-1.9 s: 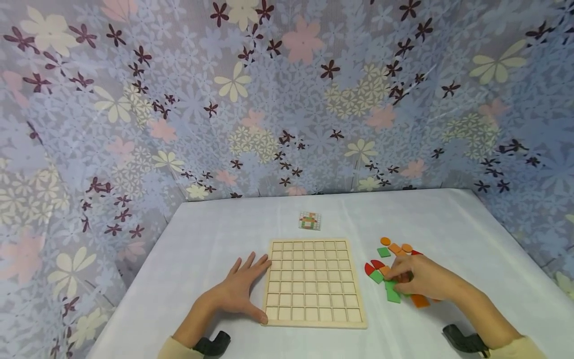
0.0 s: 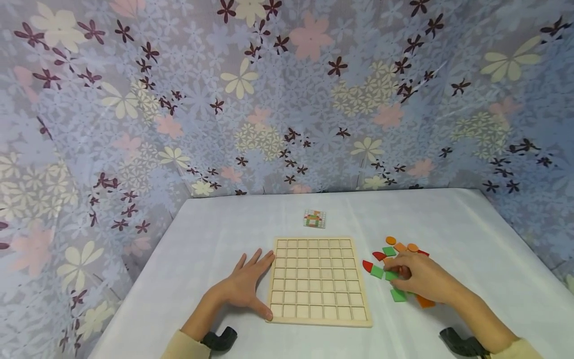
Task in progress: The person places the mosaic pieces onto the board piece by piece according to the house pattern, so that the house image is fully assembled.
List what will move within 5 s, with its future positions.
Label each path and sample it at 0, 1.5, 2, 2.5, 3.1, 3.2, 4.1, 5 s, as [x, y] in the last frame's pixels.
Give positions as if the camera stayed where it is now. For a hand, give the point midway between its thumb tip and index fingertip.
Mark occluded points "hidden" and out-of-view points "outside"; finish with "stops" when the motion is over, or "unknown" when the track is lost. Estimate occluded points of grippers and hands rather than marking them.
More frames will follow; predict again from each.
green square tile: [391, 276] [353, 275] [339, 274] [327, 276] [319, 277] [317, 279] [298, 282] [291, 284]
right hand: [392, 275] [356, 272] [342, 272] [330, 273] [321, 276] [319, 277] [300, 280] [293, 284]

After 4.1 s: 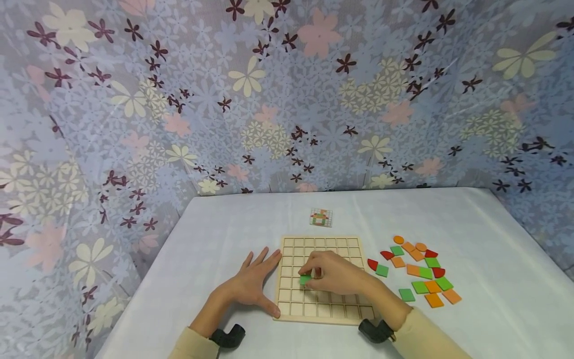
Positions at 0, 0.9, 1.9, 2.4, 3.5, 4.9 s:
green square tile: [382, 270] [382, 270] [382, 270] hidden [382, 270] [369, 268]
right hand: [308, 278] [300, 283] [325, 271] [348, 266] [384, 270] [371, 269]

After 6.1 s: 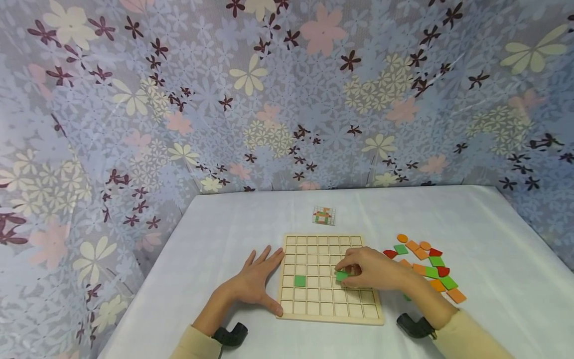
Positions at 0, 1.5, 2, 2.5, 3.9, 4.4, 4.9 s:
green square tile: [343, 276] [303, 294] stops
right hand: [344, 277] [307, 295] [304, 295] [311, 291] [349, 272] [363, 264] [378, 248]

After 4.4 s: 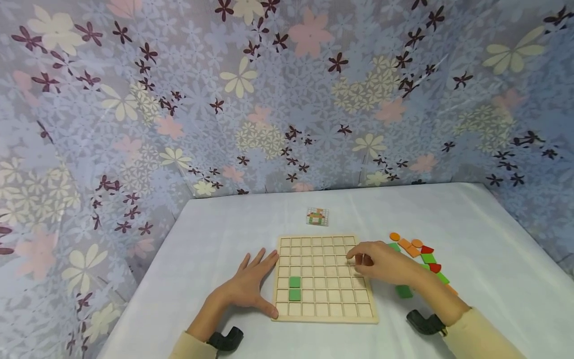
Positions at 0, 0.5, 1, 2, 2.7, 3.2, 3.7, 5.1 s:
green square tile: [394, 246] [394, 246] [394, 246] [391, 247] [398, 246] [391, 246] [366, 254] [324, 284]
right hand: [356, 263] [370, 247] [383, 246] [390, 251] [400, 247] [393, 247] [368, 252] [326, 284]

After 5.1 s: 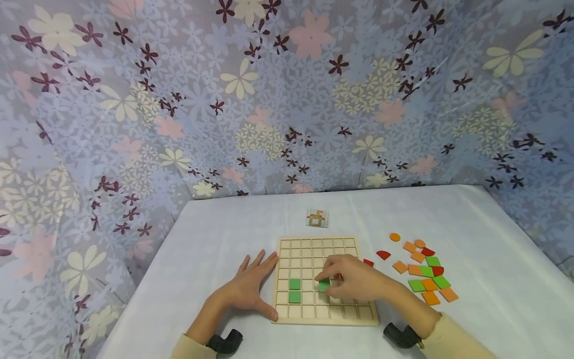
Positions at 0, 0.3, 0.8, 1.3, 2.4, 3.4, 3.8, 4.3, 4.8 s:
green square tile: [324, 286] [313, 293] [303, 302] [296, 310] stops
right hand: [326, 286] [315, 293] [305, 301] [298, 310] [314, 293] [358, 275] [379, 270] [395, 267] [403, 268]

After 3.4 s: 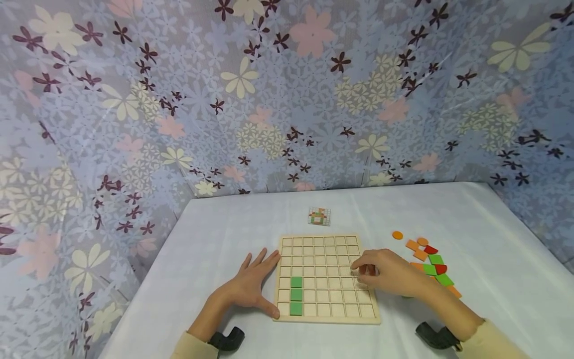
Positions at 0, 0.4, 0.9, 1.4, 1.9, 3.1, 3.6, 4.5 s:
orange square tile: hidden hidden hidden [403, 265] [401, 266] [382, 272] [373, 275] [358, 283]
right hand: [360, 274] [381, 269] [397, 265] [405, 267] [404, 266] [386, 272] [377, 275] [362, 281]

